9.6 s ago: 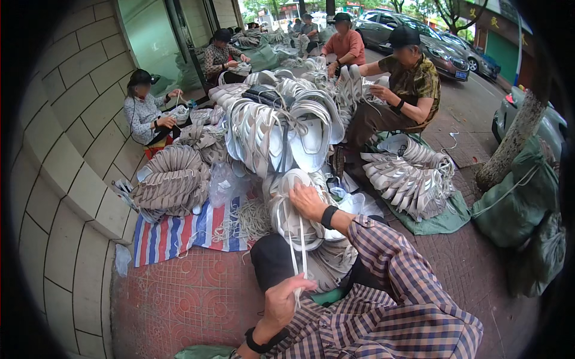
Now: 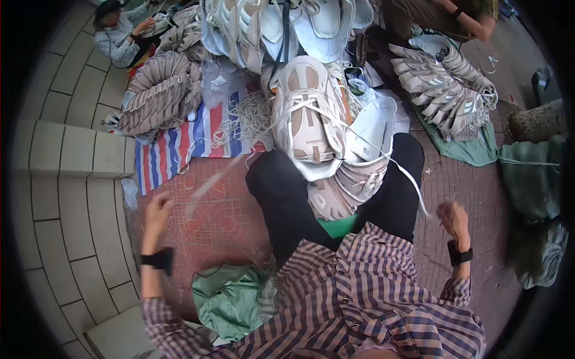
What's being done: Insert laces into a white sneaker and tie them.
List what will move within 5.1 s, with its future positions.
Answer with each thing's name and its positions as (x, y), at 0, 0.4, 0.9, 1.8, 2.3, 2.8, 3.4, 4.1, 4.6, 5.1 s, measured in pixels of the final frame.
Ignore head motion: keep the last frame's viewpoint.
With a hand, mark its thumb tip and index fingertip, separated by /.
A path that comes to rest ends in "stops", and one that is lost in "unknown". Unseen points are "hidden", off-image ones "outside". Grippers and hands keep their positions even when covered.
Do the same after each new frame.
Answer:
white flat shoelace: (307, 103) (305, 106) (311, 106) (307, 105) (308, 122) (302, 106) (309, 107) (308, 106) (310, 103) (305, 107)
left hand: (168, 203)/(166, 194) (289, 116)/(285, 106) (294, 125)/(291, 118) (282, 123)/(278, 127) (288, 133)/(285, 134) (291, 122)/(287, 123) (290, 127)/(284, 127) (280, 131)/(276, 131) (291, 125)/(287, 123) (202, 246)/(205, 243)
right hand: (440, 205)/(441, 204) (345, 120)/(345, 133) (365, 121)/(356, 110) (353, 142)/(345, 139) (349, 153)/(350, 145) (315, 113)/(320, 112) (335, 120)/(337, 119) (346, 122)/(336, 120) (340, 133)/(336, 127) (485, 148)/(484, 136)

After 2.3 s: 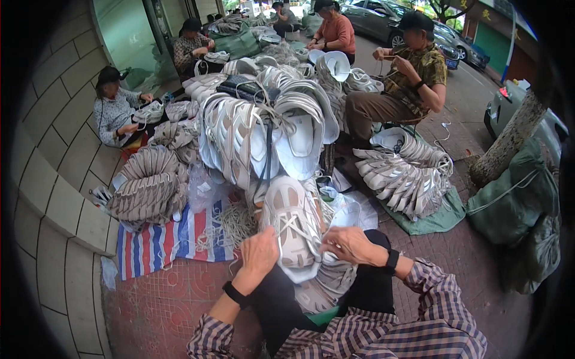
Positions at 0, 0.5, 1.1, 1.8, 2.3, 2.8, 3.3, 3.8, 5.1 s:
white and beige sneaker upper: (293, 229) (287, 217) (291, 219) (291, 221) (293, 219) (287, 224) (308, 219) (290, 222) (289, 219)
white flat shoelace: (289, 223) (284, 210) (290, 211) (289, 209) (290, 207) (287, 210) (301, 196) (287, 210) (286, 206)
left hand: (272, 234)/(269, 235) (275, 224)/(271, 225) (274, 229)/(269, 229) (265, 232)/(262, 232) (275, 226)/(271, 224) (189, 332)/(192, 330) outside (230, 248)/(234, 245) (274, 220)/(266, 207)
right hand: (326, 247)/(326, 240) (295, 215)/(299, 214) (312, 220)/(313, 219) (321, 221)/(313, 220) (317, 231)/(313, 226) (449, 207)/(446, 198) (491, 216)/(486, 208) (343, 214)/(339, 218) (302, 218)/(304, 207)

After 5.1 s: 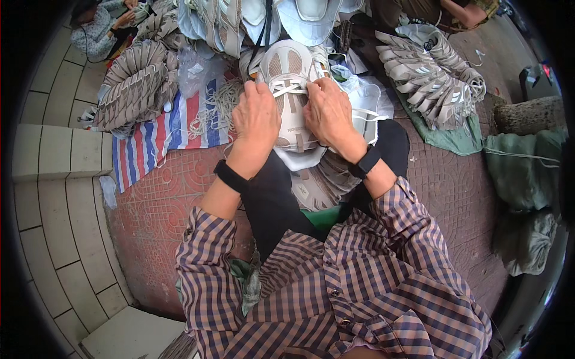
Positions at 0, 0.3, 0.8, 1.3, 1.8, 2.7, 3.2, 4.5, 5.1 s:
left hand: (272, 105)/(262, 88) (259, 107)/(259, 90) (268, 111)/(268, 107) (334, 221)/(333, 220) (267, 92)/(260, 82) (246, 105)/(244, 97) (325, 154)/(310, 149) (149, 204)/(145, 197) (252, 80)/(258, 77)
right hand: (308, 104)/(311, 90) (313, 108)/(307, 97) (292, 134)/(288, 125) (330, 183)/(325, 170) (317, 170)/(309, 170) (476, 184)/(473, 183) (307, 90)/(312, 92) (308, 99)/(318, 98) (340, 82)/(336, 74)

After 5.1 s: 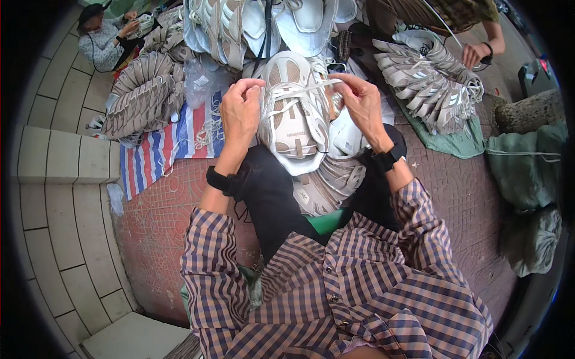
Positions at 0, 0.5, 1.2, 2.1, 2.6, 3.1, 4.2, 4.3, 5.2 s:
white and beige sneaker upper: (293, 112) (290, 107) (293, 119) (290, 110) (289, 110) (290, 109) (292, 108) (292, 108) (304, 167)
white flat shoelace: (289, 93) (298, 96) (288, 100) (288, 98) (285, 101) (286, 97) (287, 94) (287, 94) (317, 135)
left hand: (254, 88)/(259, 85) (285, 89)/(290, 79) (81, 176)/(78, 169) (213, 138)/(218, 138) (260, 104)/(258, 105) (270, 115)/(263, 105) (270, 106)/(267, 98) (270, 106)/(267, 98) (334, 82)/(329, 82)
right hand: (336, 88)/(332, 80) (341, 136)/(330, 132) (518, 150)/(519, 143) (314, 103)/(313, 102) (304, 104)/(309, 102) (308, 113)/(309, 103) (294, 109)/(295, 105) (294, 109)/(295, 104) (321, 14)/(322, 8)

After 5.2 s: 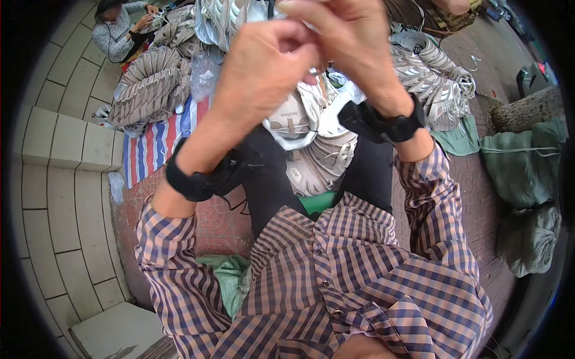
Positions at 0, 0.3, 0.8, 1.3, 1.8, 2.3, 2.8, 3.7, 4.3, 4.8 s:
white and beige sneaker upper: (292, 108) (293, 52) (295, 94) (291, 93) (298, 96) (290, 94) stops
white flat shoelace: (305, 90) (355, 52) (298, 83) (288, 87) (294, 89) (287, 83) stops
left hand: (319, 52)/(317, 54) (343, 90)/(343, 94) (276, 84)/(275, 80) (212, 125)/(220, 119) (115, 203)/(112, 196) (215, 129)/(215, 123) (276, 97)/(276, 89) (275, 101)/(272, 95) (260, 111)/(258, 102) (268, 107)/(271, 117)
right hand: (306, 1)/outside (307, 122)/(294, 110) (353, 176)/(342, 180) (400, 136)/(397, 130) (312, 90)/(315, 90) (334, 125)/(339, 139) (302, 88)/(302, 84) (300, 87)/(304, 90) (314, 127)/(323, 130) (297, 115)/(304, 102)

